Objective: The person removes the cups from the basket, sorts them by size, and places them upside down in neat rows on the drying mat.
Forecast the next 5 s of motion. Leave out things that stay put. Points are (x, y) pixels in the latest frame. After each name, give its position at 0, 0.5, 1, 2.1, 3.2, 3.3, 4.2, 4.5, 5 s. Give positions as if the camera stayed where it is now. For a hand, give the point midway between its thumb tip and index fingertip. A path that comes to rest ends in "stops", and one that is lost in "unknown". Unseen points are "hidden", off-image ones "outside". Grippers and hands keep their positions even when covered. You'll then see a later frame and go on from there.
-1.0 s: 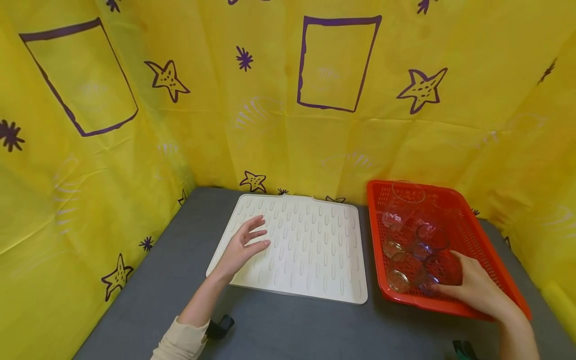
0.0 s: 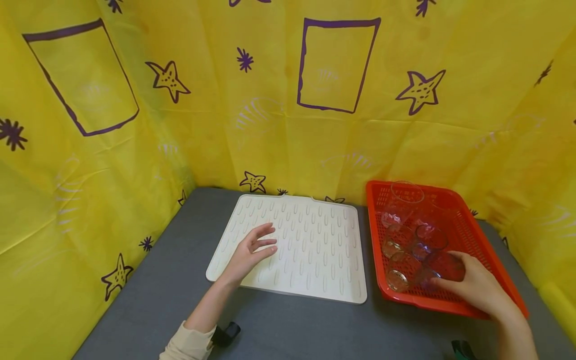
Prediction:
small blue-gray glass: (441, 273) (451, 261) (415, 244) (340, 247) (320, 255) (319, 254) (316, 252) (318, 256) (318, 261)
left hand: (270, 237) (273, 239) (280, 241) (304, 252) (315, 259) (313, 257) (311, 254) (309, 253) (312, 258)
right hand: (441, 268) (445, 257) (412, 239) (334, 246) (318, 256) (319, 257) (316, 260) (318, 263) (318, 268)

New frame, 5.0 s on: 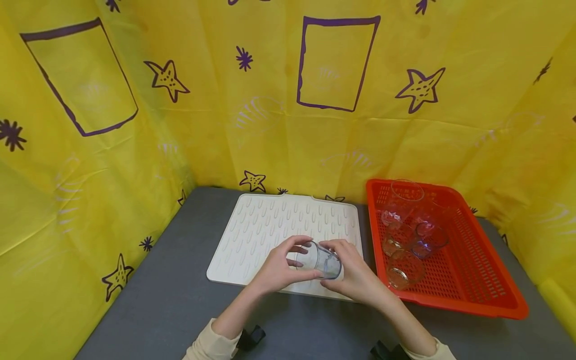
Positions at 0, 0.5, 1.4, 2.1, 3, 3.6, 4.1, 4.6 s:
small blue-gray glass: (320, 260) (320, 253) (318, 251) (309, 229) (273, 205) (265, 205) stops
left hand: (313, 257) (303, 247) (299, 246) (234, 244) (227, 254) stops
right hand: (318, 267) (322, 252) (318, 253) (307, 229) (270, 206) (262, 203) (264, 203) (280, 209)

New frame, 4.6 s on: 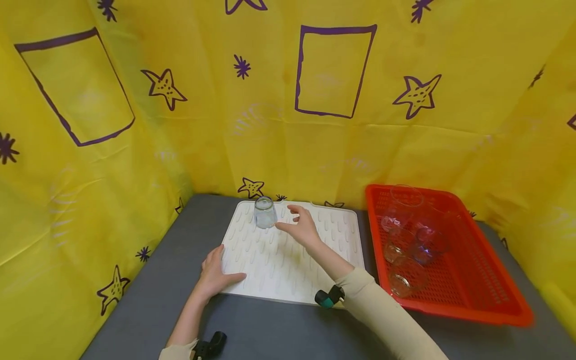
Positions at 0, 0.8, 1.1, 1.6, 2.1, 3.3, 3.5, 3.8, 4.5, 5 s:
small yellow-green glass: (406, 280) (406, 280) (406, 280) (408, 278) (408, 278) (401, 250) (385, 251) (356, 256) (331, 269) (322, 260)
left hand: (227, 262) (228, 263) (229, 263) (229, 263) (229, 263) (274, 251) (291, 256) (313, 263) (326, 272) (314, 261)
right hand: (278, 216) (365, 238) (403, 249) (412, 270) (408, 276) (403, 243) (384, 244) (353, 253) (326, 271) (328, 269)

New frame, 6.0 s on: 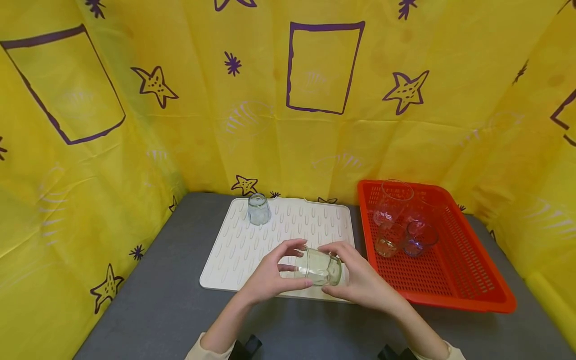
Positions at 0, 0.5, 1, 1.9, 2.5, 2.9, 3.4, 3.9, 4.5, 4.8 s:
small yellow-green glass: (319, 267) (319, 265) (316, 258) (300, 231) (291, 211) stops
left hand: (306, 263) (303, 261) (298, 255) (242, 248) (218, 259) unknown
right hand: (318, 273) (319, 266) (320, 258) (303, 230) (290, 210) (285, 209) (284, 209) (287, 207) (309, 204) (339, 197)

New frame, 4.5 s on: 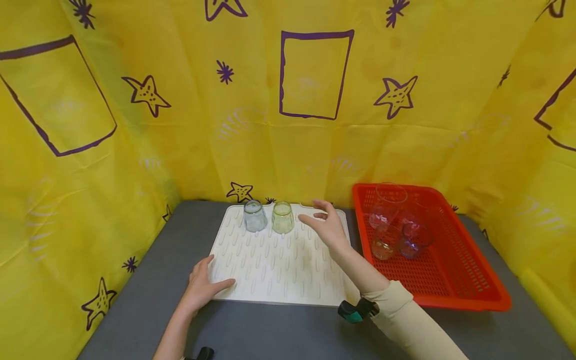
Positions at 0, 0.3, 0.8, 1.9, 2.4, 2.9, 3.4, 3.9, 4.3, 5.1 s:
blue-gray glass tumbler: (414, 241) (414, 241) (414, 241) (414, 241) (414, 241) (416, 240) (425, 235) (418, 227) (393, 229) (333, 243)
right hand: (304, 209) (333, 200) (397, 199) (419, 237) (418, 238) (421, 236) (429, 227) (420, 219) (396, 218) (332, 239)

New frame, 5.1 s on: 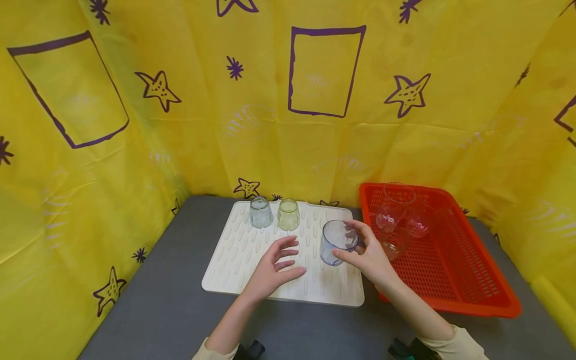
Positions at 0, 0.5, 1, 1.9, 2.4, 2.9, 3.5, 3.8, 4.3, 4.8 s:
blue-gray glass tumbler: (338, 242) (322, 256) (317, 261) (310, 257) (314, 261) (315, 270) (315, 264) (314, 263) (308, 257) (319, 229)
left hand: (297, 255) (309, 259) (311, 263) (302, 259) (299, 259) (302, 268) (296, 262) (295, 261) (278, 256) (225, 251)
right hand: (337, 238) (320, 252) (314, 259) (313, 263) (313, 267) (312, 276) (314, 264) (314, 264) (310, 255) (318, 229)

